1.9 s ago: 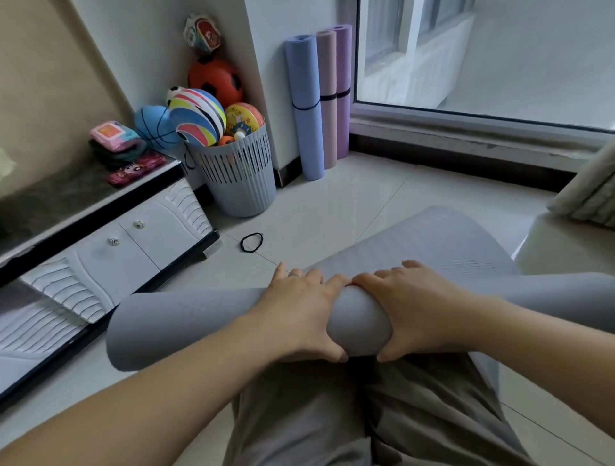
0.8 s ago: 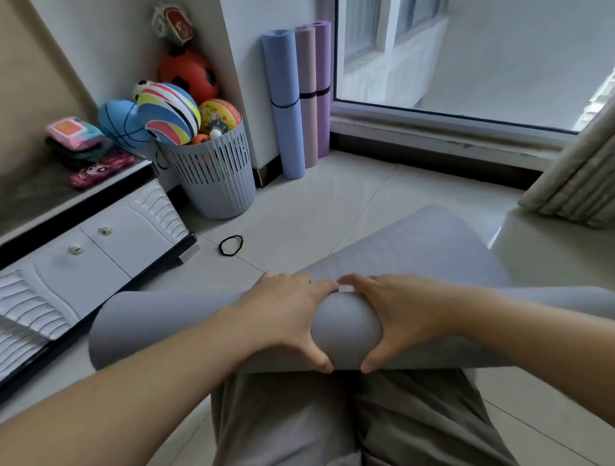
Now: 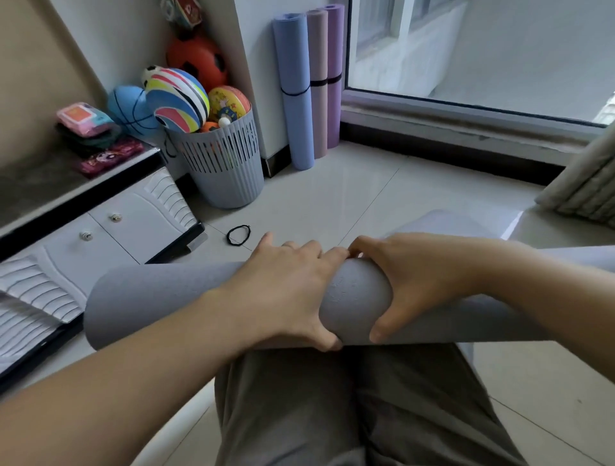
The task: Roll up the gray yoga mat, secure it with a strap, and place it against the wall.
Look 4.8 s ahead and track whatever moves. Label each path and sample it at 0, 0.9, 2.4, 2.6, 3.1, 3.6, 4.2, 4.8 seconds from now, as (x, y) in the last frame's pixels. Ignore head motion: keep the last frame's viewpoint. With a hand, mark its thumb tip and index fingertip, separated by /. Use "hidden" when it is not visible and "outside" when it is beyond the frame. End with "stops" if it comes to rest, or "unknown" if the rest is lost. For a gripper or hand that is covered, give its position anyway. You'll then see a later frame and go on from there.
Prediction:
gray yoga mat: (357, 302) (364, 289) (368, 328) (376, 309) (368, 282) (363, 335) (371, 307) (373, 310)
left hand: (343, 336)/(352, 245) (342, 319)/(362, 226) (342, 348)/(359, 277) (354, 321)/(358, 240) (338, 321)/(359, 232) (331, 364)/(359, 281) (346, 336)/(352, 252) (358, 342)/(350, 270)
right hand: (366, 336)/(343, 260) (376, 316)/(352, 249) (371, 387)/(355, 287) (376, 339)/(359, 265) (366, 320)/(356, 233) (370, 372)/(353, 284) (367, 342)/(353, 256) (382, 359)/(363, 262)

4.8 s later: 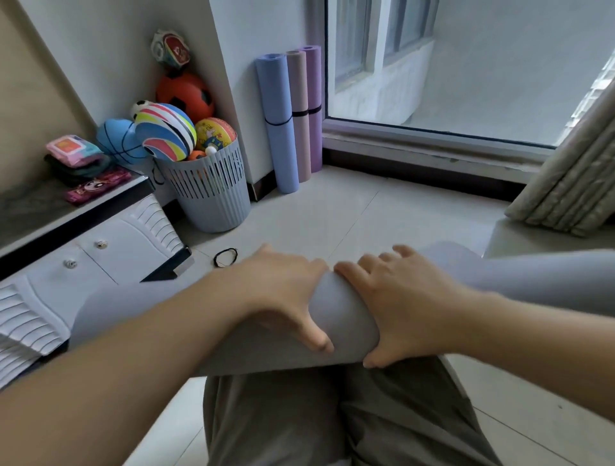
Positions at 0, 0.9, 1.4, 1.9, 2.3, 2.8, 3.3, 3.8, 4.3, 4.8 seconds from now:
gray yoga mat: (346, 317) (340, 315) (341, 335) (337, 322) (340, 308) (351, 342) (345, 328) (342, 305) (338, 339) (341, 318)
left hand: (332, 347)/(325, 282) (320, 348)/(328, 263) (320, 371)/(328, 301) (329, 348)/(332, 274) (333, 337)/(333, 264) (349, 374)/(344, 301) (349, 350)/(344, 271) (332, 343)/(336, 246) (337, 362)/(331, 281) (332, 314)/(327, 248)
right hand: (353, 360)/(335, 273) (337, 362)/(330, 271) (340, 379)/(327, 287) (337, 336)/(327, 290) (341, 356)/(330, 265) (366, 392)/(340, 300) (361, 354)/(334, 278) (338, 344)/(329, 253) (350, 380)/(319, 286) (344, 353)/(325, 256)

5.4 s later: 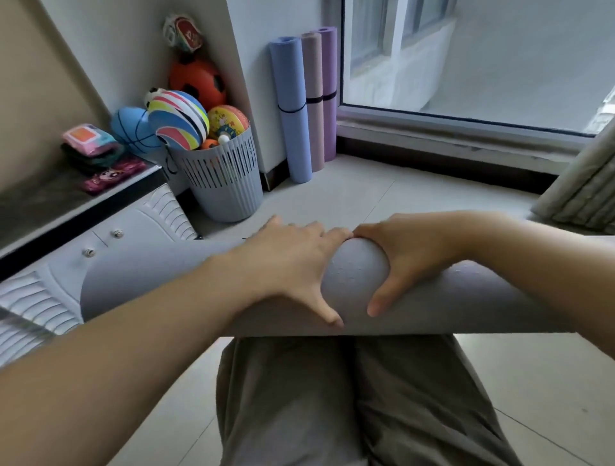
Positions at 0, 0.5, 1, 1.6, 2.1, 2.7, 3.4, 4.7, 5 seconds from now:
gray yoga mat: (356, 286) (360, 322) (358, 294) (365, 342) (361, 320) (355, 278) (354, 258) (325, 199) (335, 221)
left hand: (345, 317)/(357, 225) (343, 333)/(358, 268) (349, 326)/(328, 256) (333, 383)/(343, 275) (331, 337)/(337, 257) (347, 298)/(326, 229) (325, 236)/(325, 235) (286, 196)/(305, 197) (296, 195)/(306, 213)
right hand: (364, 311)/(345, 250) (359, 334)/(349, 265) (364, 335)/(368, 258) (393, 390)/(357, 284) (388, 340)/(365, 270) (360, 324)/(352, 234) (340, 276)/(344, 226) (363, 159)/(351, 191) (370, 184)/(348, 223)

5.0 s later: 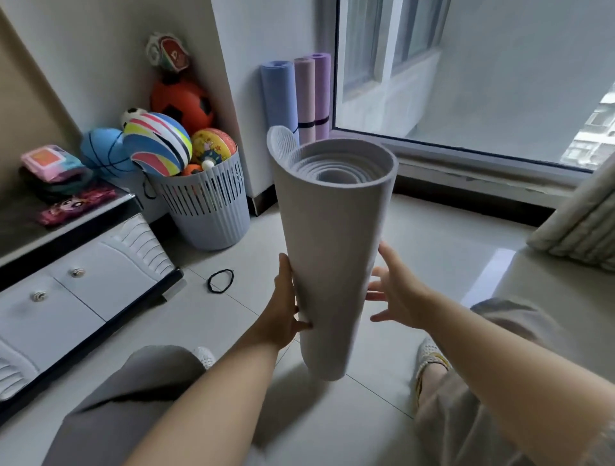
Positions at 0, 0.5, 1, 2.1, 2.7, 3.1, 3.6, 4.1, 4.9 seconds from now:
gray yoga mat: (332, 274) (338, 281) (345, 292) (350, 291) (351, 282) (356, 298) (354, 313) (311, 333) (341, 289)
left hand: (286, 246)/(298, 259) (304, 251)/(301, 257) (305, 208)/(309, 229) (356, 193)/(326, 219) (354, 194)/(342, 241) (325, 179)/(351, 246) (353, 240)/(335, 222) (320, 291)/(365, 258) (316, 249)/(295, 215)
right hand: (374, 235)/(346, 274) (378, 242)/(378, 241) (411, 173)/(367, 226) (367, 217)/(367, 226) (377, 217)/(354, 236) (383, 243)/(363, 261) (365, 247)/(362, 244) (393, 246)/(364, 240) (345, 289)/(311, 250)

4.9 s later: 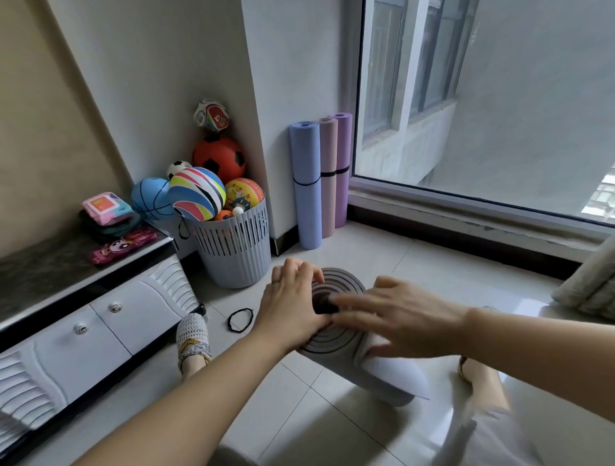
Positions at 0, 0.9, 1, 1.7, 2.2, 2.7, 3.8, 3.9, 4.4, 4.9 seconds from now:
gray yoga mat: (360, 351) (398, 322) (402, 323) (442, 309) (450, 305) (429, 318) (334, 281) (330, 283) (329, 295) (329, 255)
black elastic loop strap: (240, 320) (240, 320) (240, 320) (240, 320) (240, 320) (240, 320) (240, 320) (240, 320) (237, 325) (290, 279)
left hand: (337, 309)/(319, 276) (394, 294)/(375, 280) (400, 287)/(376, 272) (453, 258)/(450, 246) (454, 258)/(451, 250) (421, 281)/(437, 230) (263, 321)/(262, 309) (250, 325)/(250, 317) (240, 342)/(243, 340) (286, 284)/(290, 287)
right hand: (363, 350)/(334, 311) (385, 280)/(383, 239) (388, 276)/(388, 237) (465, 255)/(471, 226) (470, 277)/(467, 232) (427, 293)/(427, 256) (303, 311)/(297, 302) (295, 306)/(288, 302) (295, 321)/(291, 321) (318, 263)/(320, 251)

